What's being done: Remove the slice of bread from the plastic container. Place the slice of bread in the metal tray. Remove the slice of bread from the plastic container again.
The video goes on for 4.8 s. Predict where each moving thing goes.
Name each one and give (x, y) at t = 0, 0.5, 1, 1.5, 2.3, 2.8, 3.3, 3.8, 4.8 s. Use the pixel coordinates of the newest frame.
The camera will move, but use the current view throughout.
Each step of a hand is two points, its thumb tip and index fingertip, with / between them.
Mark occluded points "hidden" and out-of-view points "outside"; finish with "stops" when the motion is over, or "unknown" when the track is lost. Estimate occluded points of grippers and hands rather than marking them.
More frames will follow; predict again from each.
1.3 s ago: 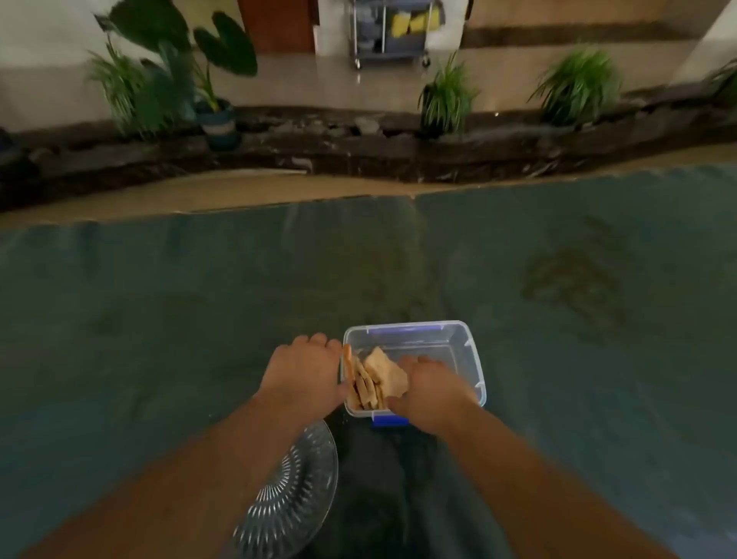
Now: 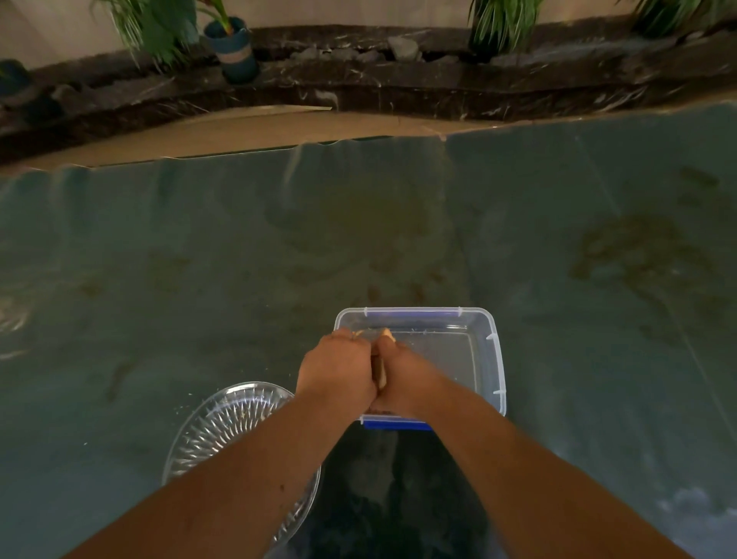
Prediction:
slice of bread: (385, 352) (397, 370) (350, 345) (218, 449) (254, 433) (246, 458) (270, 423) stops
slice of bread: hidden (384, 359) (291, 351) (172, 435) (157, 445) (170, 447) (202, 432) (204, 430) (208, 426)
slice of bread: hidden hidden (352, 385) (352, 385) (352, 385) (352, 385) (352, 385) (358, 382) (370, 375)
left hand: (370, 366)/(366, 355) (377, 362)/(382, 344) (288, 349)/(289, 318) (168, 427)/(173, 397) (201, 481)/(220, 441) (215, 481)/(227, 441) (224, 479)/(230, 421) (231, 423)/(231, 405) (342, 349)/(340, 341)
right hand: (355, 393)/(360, 353) (397, 355)/(398, 347) (347, 332)/(348, 325) (220, 416)/(217, 413) (276, 411)/(276, 418) (250, 463)/(253, 432) (259, 476)/(247, 421) (273, 417)/(280, 392) (370, 372)/(375, 359)

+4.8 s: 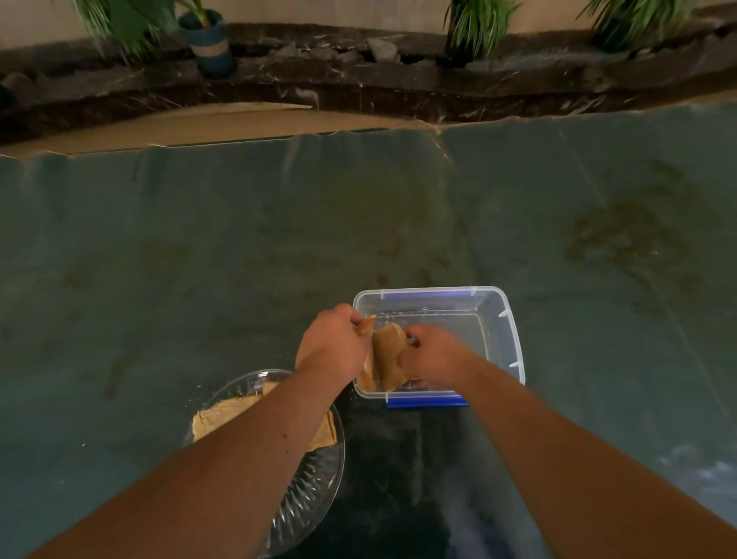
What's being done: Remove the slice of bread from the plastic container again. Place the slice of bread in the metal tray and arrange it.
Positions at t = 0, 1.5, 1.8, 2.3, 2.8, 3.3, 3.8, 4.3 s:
slice of bread: (320, 429) (320, 429) (320, 429) (320, 429) (278, 414) (274, 407) (265, 414) (265, 414)
slice of bread: (227, 415) (227, 415) (227, 415) (227, 415) (219, 424) (213, 418) (206, 424) (206, 424)
slice of bread: (391, 355) (269, 456) (272, 456) (284, 486) (282, 517) (282, 517) (272, 494) (265, 496)
slice of bread: (365, 353) (219, 469) (231, 469) (222, 502) (231, 523) (231, 523) (234, 499) (233, 501)
left hand: (366, 329)/(364, 321) (216, 460)/(212, 419) (242, 463)/(231, 428) (243, 473)/(243, 454) (246, 475)/(242, 444) (245, 466)/(249, 437) (237, 504)/(244, 474) (236, 494)/(236, 429)
right hand: (391, 352)/(394, 340) (280, 450)/(283, 414) (273, 450)/(284, 413) (286, 455)/(278, 431) (281, 467)/(269, 437) (281, 457)/(268, 418) (284, 494)/(273, 466) (267, 479)/(261, 418)

